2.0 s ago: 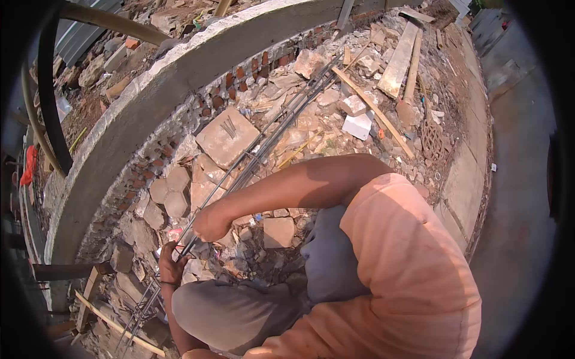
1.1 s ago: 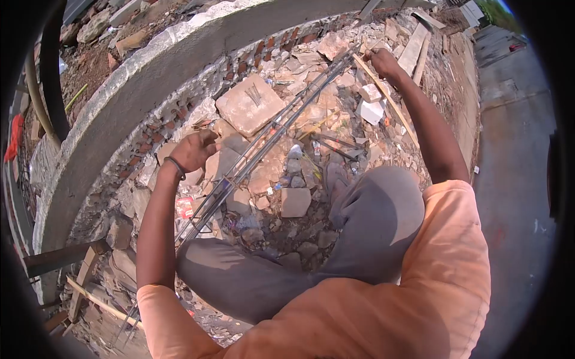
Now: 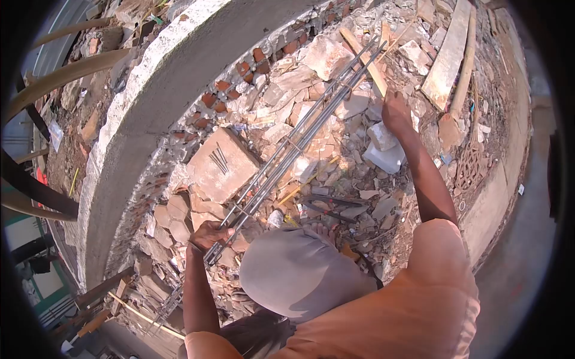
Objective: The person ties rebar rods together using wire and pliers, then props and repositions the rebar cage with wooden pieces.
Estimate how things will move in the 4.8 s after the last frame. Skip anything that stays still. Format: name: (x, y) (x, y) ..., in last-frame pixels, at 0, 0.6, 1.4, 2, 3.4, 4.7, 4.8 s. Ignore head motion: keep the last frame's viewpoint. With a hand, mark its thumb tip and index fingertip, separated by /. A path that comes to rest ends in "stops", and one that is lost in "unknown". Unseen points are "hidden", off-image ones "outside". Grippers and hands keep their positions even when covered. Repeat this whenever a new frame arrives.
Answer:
long steel rebar cage: (254, 196) (264, 200) (267, 213) (267, 207) (262, 205) (259, 184) (260, 185)
long pale wooden stick: (383, 87) (391, 104) (376, 71) (376, 71) (393, 99) (380, 100) (380, 100)
whitish concrete chunk: (327, 57) (327, 57) (322, 54) (306, 58) (315, 67) stops
left hand: (231, 231)/(228, 235) (243, 241)/(236, 246) (247, 248)/(242, 250) (244, 246)/(238, 247) (239, 250)/(233, 253) (227, 217)/(224, 220) (230, 195)/(232, 201)
right hand: (383, 102)/(389, 89) (399, 108)/(402, 91) (322, 55)/(340, 48) (335, 48)/(344, 60) (392, 111)/(397, 92) (383, 70)/(379, 72) (381, 63)/(379, 65)

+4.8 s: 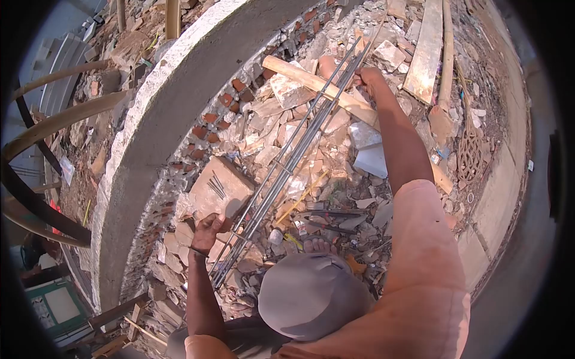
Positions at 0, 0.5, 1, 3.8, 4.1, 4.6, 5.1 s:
long steel rebar cage: (258, 206) (263, 205) (269, 195) (261, 210) stops
short thin tie wire: hidden hidden hidden hidden hidden (121, 300) (302, 173)
left hand: (225, 216)/(228, 222) (270, 196)/(269, 202) (272, 190)/(271, 193) (126, 301)/(123, 292) (118, 295)/(123, 290) (130, 306)/(117, 291) (248, 178)/(251, 165)
right hand: (356, 70)/(354, 73) (346, 67)/(348, 74) (344, 70)/(345, 77) (117, 297)/(123, 291) (114, 299)/(122, 294) (121, 304)/(130, 302) (297, 179)/(302, 171)

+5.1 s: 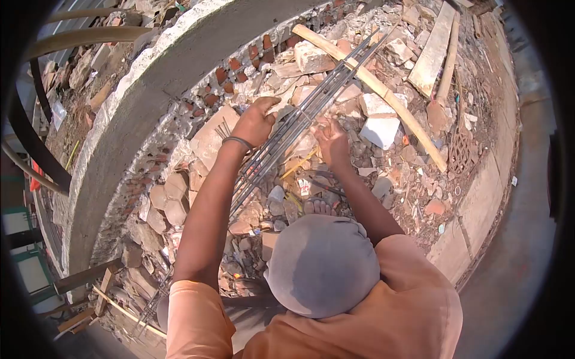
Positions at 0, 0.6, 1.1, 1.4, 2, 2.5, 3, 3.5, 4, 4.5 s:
long steel rebar cage: (250, 175) (250, 175) (250, 175) (250, 175) (250, 175) (250, 175) (250, 175) (250, 175) (259, 161) (260, 159)
short thin tie wire: (319, 124) (306, 119) (313, 110) (306, 85) (288, 106) (292, 97) (292, 99) (292, 102) (293, 103) (294, 107)
left hand: (274, 113)/(277, 103) (291, 111)/(295, 108) (299, 94)/(299, 84) (298, 97)/(298, 101) (280, 116)/(279, 111) (296, 108)/(296, 97) (304, 117)/(305, 110) (310, 123)/(312, 109) (314, 119)/(314, 114) (304, 116)/(304, 109)
right hand: (314, 129)/(319, 122) (310, 127)/(313, 123) (321, 107)/(319, 107) (326, 79)/(321, 81) (291, 91)/(293, 93) (291, 94)/(291, 96) (291, 101)/(288, 102) (294, 103)/(291, 102) (294, 105)/(290, 104) (290, 107)/(288, 105)

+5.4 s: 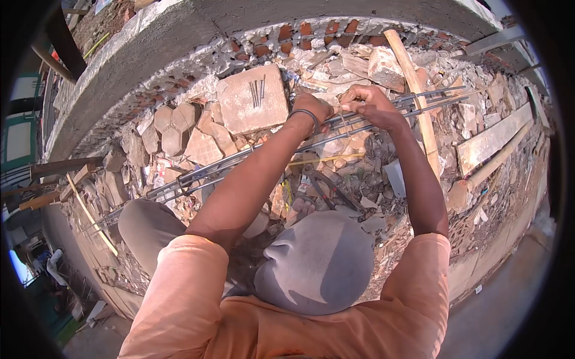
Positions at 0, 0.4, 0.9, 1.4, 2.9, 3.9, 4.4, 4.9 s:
long steel rebar cage: (229, 164) (241, 159) (288, 150) (243, 159) (226, 164) (245, 160) (261, 155) (270, 151)
short thin tie wire: (338, 109) (339, 112) (338, 107) (337, 106) (339, 119) (352, 115) (346, 117) (340, 119)
left hand: (330, 105)/(324, 108) (334, 120)/(331, 116) (337, 123)/(334, 115) (334, 127)/(332, 108) (336, 114)/(333, 116) (343, 126)/(344, 114) (346, 118)/(344, 115) (318, 98)/(320, 84)
right hand: (344, 108)/(347, 109) (344, 108)/(345, 108) (344, 107)/(345, 106) (343, 107)/(344, 105) (345, 120)/(350, 120) (366, 118)/(361, 111) (363, 166)/(363, 160) (331, 210)/(339, 185)

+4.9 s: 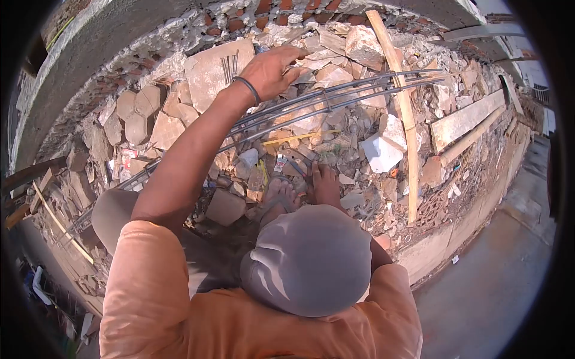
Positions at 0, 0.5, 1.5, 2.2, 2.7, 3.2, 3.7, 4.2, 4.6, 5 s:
long steel rebar cage: (241, 130) (241, 130) (241, 130) (199, 153) (201, 154) (208, 149) (208, 153) (208, 154) (195, 153) (267, 122)
black pliers with red bands: (302, 168) (307, 160) (313, 164) (355, 93) (340, 93) (351, 77) (340, 63) (341, 68) (369, 60) (344, 41)
left hand: (302, 71)/(304, 57) (197, 87)/(201, 78) (317, 172)/(330, 157) (315, 123)/(313, 114) (317, 119)/(315, 115) (345, 99)/(339, 77) (308, 116)/(309, 89) (304, 113)/(308, 85) (352, 83)/(336, 51) (351, 70)/(342, 56)
right hand: (309, 188)/(317, 163) (324, 190)/(327, 176) (318, 184)/(320, 190) (376, 105)/(368, 73) (366, 106)/(376, 106) (373, 91)/(362, 69) (363, 50)/(346, 42) (364, 55)/(365, 52) (364, 73)/(384, 68) (378, 4)/outside

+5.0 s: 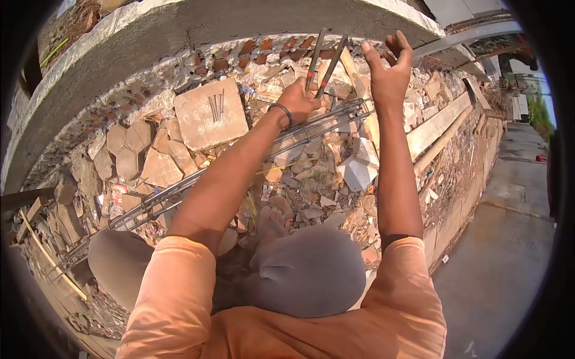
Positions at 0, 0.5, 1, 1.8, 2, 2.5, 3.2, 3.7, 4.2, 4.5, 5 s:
black pliers with red bands: (319, 79) (320, 65) (314, 76) (316, 74) (326, 75) (344, 90) (341, 91) (324, 73) (319, 76) (321, 77) (324, 75)
left hand: (326, 104)/(317, 92) (321, 106)/(316, 99) (329, 96)/(330, 98) (325, 86)/(324, 89) (332, 88)/(331, 95) (335, 113)/(332, 106) (337, 113)/(326, 104) (330, 99)/(327, 96) (334, 96)/(325, 98) (333, 96)/(322, 83) (335, 95)/(339, 96)
right hand: (348, 47)/(373, 33) (309, 44)/(315, 48) (330, 36)/(296, 32) (323, 44)/(318, 35) (327, 45)/(333, 39) (380, 71)/(367, 66) (366, 60)/(358, 63) (324, 38)/(327, 43) (324, 38)/(315, 40) (325, 43)/(320, 48) (339, 34)/(320, 37)

